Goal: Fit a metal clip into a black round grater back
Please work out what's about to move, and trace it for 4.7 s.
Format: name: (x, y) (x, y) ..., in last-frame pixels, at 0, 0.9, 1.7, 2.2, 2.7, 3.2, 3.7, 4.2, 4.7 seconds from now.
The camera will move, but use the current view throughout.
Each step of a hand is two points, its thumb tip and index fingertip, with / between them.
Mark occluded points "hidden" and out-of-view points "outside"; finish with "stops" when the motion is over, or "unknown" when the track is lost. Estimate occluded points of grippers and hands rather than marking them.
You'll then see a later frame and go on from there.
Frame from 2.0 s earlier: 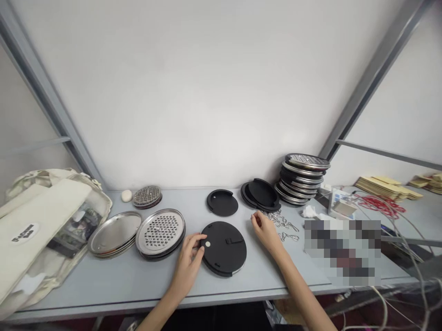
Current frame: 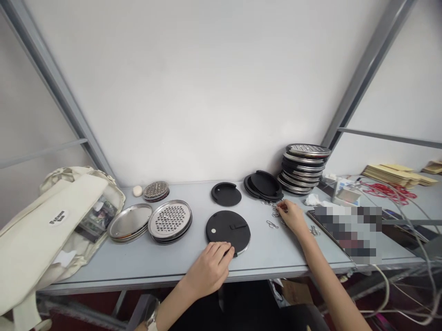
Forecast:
small metal wire clip: (279, 208) (291, 199) (274, 201) (267, 206) (236, 218) (234, 220) (236, 220) (237, 222) (239, 217)
left hand: (225, 263)/(236, 250) (227, 260)/(234, 251) (229, 259)/(231, 251) (228, 261)/(234, 243) (227, 262)/(233, 239) (228, 263)/(233, 239) (227, 261)/(233, 239) (225, 243)/(230, 233) (238, 222)/(235, 222)
right hand: (278, 207)/(278, 207) (286, 198)/(288, 196) (276, 201)/(275, 200) (269, 205)/(270, 206) (238, 218)/(238, 216) (235, 220)/(236, 221) (237, 220)/(238, 222) (237, 221)/(238, 222) (239, 216)/(239, 216)

